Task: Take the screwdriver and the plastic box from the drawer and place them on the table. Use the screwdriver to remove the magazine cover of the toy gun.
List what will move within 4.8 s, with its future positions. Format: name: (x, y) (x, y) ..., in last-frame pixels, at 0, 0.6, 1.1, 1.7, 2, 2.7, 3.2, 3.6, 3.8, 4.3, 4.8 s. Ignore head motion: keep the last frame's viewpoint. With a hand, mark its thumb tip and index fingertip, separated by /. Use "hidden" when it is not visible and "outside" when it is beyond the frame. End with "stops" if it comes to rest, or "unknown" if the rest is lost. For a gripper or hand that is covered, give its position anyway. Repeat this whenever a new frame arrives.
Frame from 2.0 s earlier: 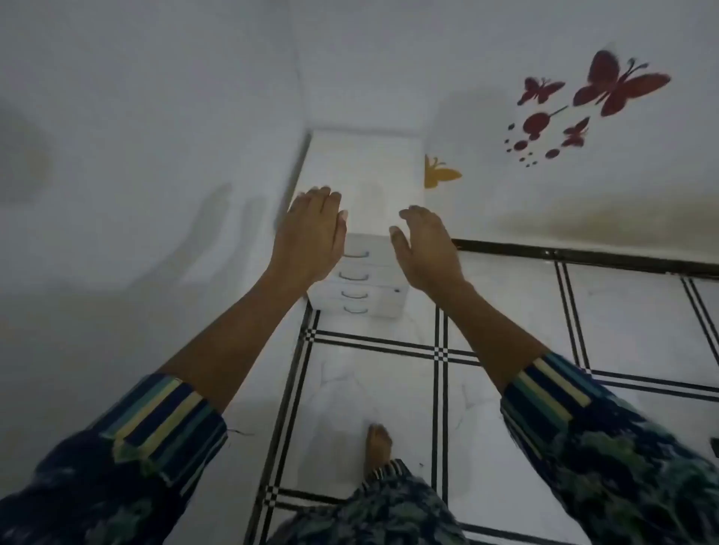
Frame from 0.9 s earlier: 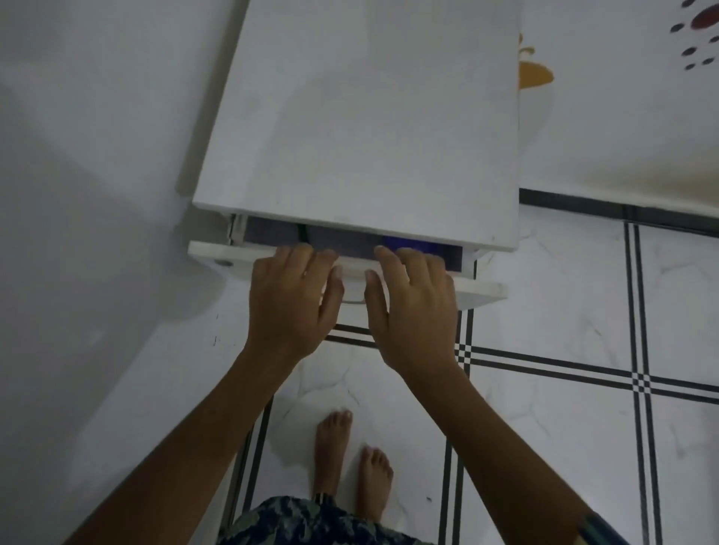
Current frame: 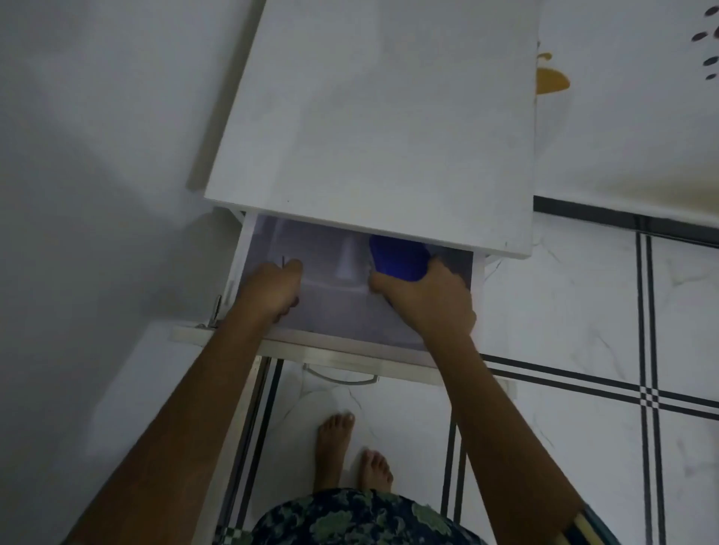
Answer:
white cabinet drawer: (343, 309) (343, 309) (365, 247) hidden hidden hidden hidden hidden hidden hidden hidden
green-handled screwdriver: (283, 267) (283, 318) (323, 245) (412, 205) outside hidden hidden outside outside outside outside
plastic box with blue lid: (402, 265) (391, 261) (427, 232) (593, 234) hidden hidden hidden hidden outside outside outside
left hand: (297, 260)/(299, 284) (284, 323)/(303, 345) (324, 260)/(333, 257) (408, 220)/(425, 238) outside unknown
right hand: (365, 280)/(418, 261) (349, 307)/(423, 240) (385, 271)/(459, 221) (521, 275)/(634, 229) unknown

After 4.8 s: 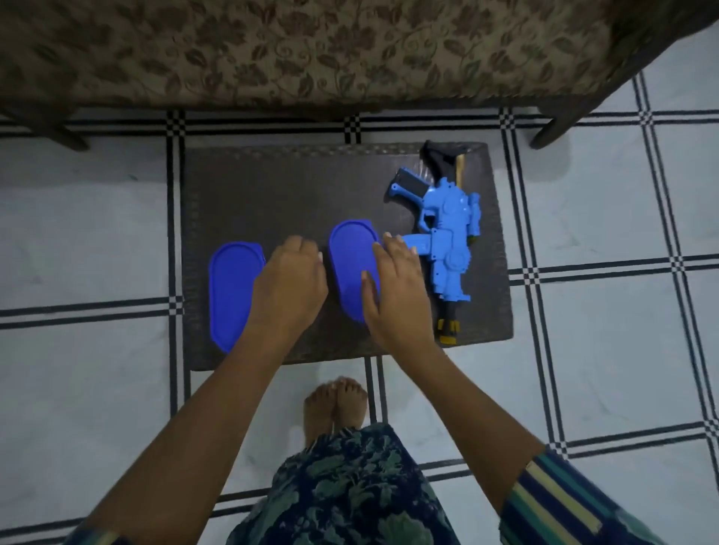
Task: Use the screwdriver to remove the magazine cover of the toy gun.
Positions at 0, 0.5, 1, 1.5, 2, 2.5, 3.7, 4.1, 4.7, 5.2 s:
left hand: (313, 252)/(310, 254) (484, 318)/(454, 318) outside outside outside outside (453, 193)/(455, 168) (396, 236)/(395, 250) (391, 176)/(392, 194) (355, 147)/(358, 158)
right hand: (367, 274)/(377, 249) (586, 381)/(574, 313) outside outside outside outside (417, 174)/(400, 215) (385, 237)/(377, 263) (377, 171)/(372, 195) (342, 146)/(339, 167)

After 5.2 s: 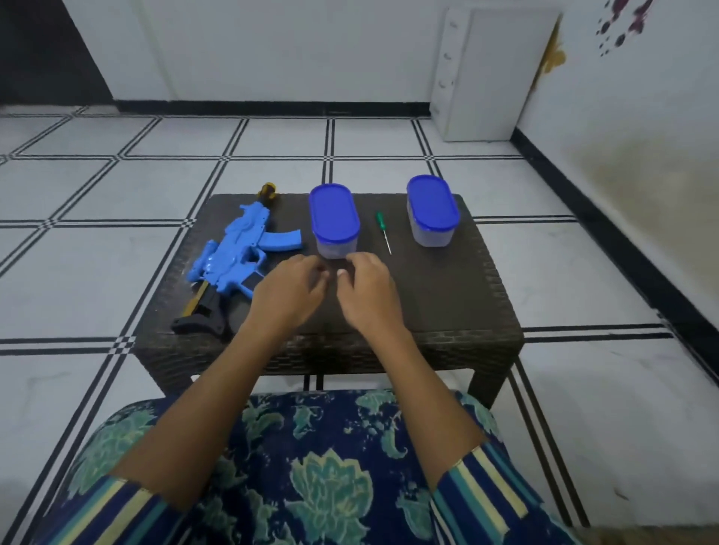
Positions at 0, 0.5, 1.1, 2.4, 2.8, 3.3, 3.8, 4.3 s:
green-handled screwdriver: (383, 230) (383, 230) (368, 256) (285, 241) (283, 243) (282, 250) (278, 254) (276, 253)
left hand: (327, 273)/(324, 275) (310, 269)/(301, 280) (295, 277)/(290, 278) (276, 303)/(275, 272) stops
right hand: (342, 269)/(346, 258) (366, 250)/(379, 231) (360, 244)/(373, 244) (272, 248)/(284, 242) (272, 251)/(274, 238) (263, 226)/(267, 212) (266, 223)/(264, 204) (272, 222)/(264, 208)

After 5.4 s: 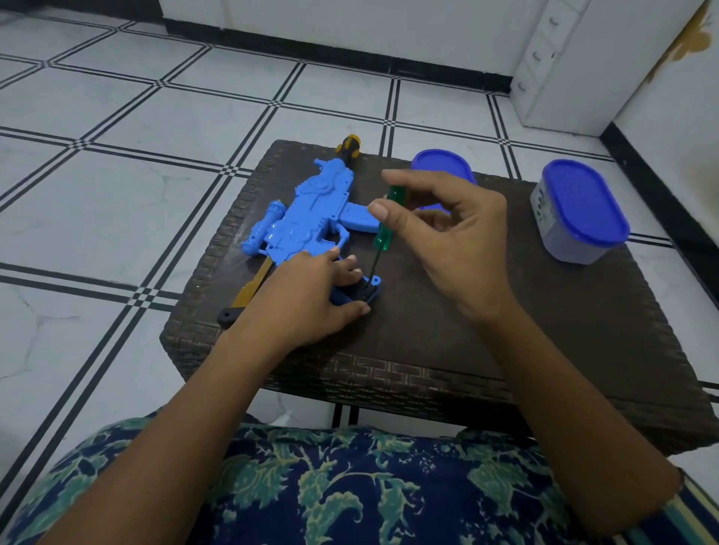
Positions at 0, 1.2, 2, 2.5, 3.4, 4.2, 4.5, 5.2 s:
green-handled screwdriver: (382, 242) (416, 223) (392, 242) (387, 240) (380, 242) (434, 208) (442, 232) (451, 286)
left hand: (369, 306)/(362, 264) (368, 305)/(361, 266) (369, 306)/(361, 265) (369, 306)/(359, 267) (367, 307)/(359, 266) (369, 306)/(362, 267) (375, 301)/(358, 277) (376, 298)/(347, 284)
right hand: (377, 204)/(388, 173) (436, 181)/(447, 163) (401, 199)/(412, 178) (392, 202)/(401, 176) (388, 214)/(390, 176) (455, 176)/(464, 147) (458, 212)/(469, 193) (462, 301)/(457, 278)

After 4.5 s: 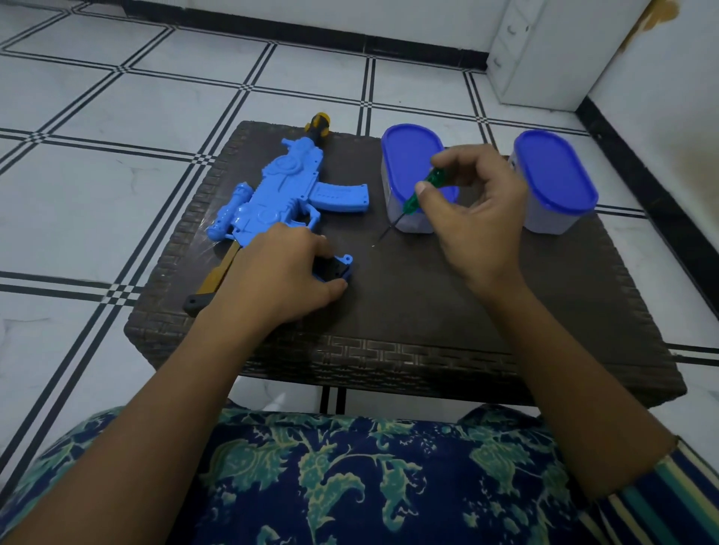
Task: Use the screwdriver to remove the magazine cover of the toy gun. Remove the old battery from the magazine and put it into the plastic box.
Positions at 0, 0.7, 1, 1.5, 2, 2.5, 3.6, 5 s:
green-handled screwdriver: (410, 206) (424, 262) (420, 259) (412, 255) (405, 251) (408, 211) (365, 227) (474, 194)
black battery cover: (329, 269) (329, 269) (331, 260) (363, 238) (378, 265) stops
left hand: (347, 281)/(330, 258) (348, 277)/(318, 265) (347, 262)/(317, 268) (323, 231)/(320, 210) (337, 290)/(341, 240) (352, 295)/(350, 237) (363, 286)/(352, 225) (422, 286)/(421, 268)
right hand: (425, 184)/(435, 163) (436, 277)/(430, 254) (356, 284)/(347, 244) (373, 232)/(364, 220) (406, 244)/(417, 240) (418, 220)/(423, 220) (353, 227)/(366, 242) (482, 177)/(471, 179)

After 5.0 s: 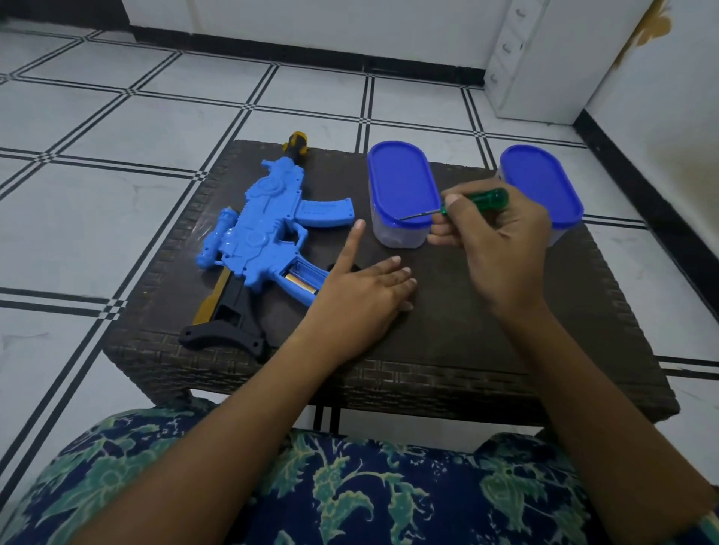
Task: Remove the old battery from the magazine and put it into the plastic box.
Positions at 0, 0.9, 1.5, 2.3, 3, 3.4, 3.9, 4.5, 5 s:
green-handled screwdriver: (449, 209) (349, 239) (349, 243) (344, 248) (358, 240) (364, 233) (368, 233) (373, 226) (435, 217)
left hand: (404, 301)/(405, 282) (332, 307)/(329, 248) (334, 306)/(332, 249) (339, 306)/(332, 245) (338, 289)/(331, 246) (336, 286)/(331, 248) (326, 288)/(323, 252) (307, 262)/(302, 272) (379, 286)/(387, 286)
right hand: (455, 193)/(446, 195) (336, 234)/(352, 253) (342, 236)/(344, 251) (334, 239)/(344, 258) (352, 225)/(347, 239) (360, 218)/(356, 230) (364, 217)/(361, 230) (373, 208)/(368, 221) (438, 201)/(429, 207)

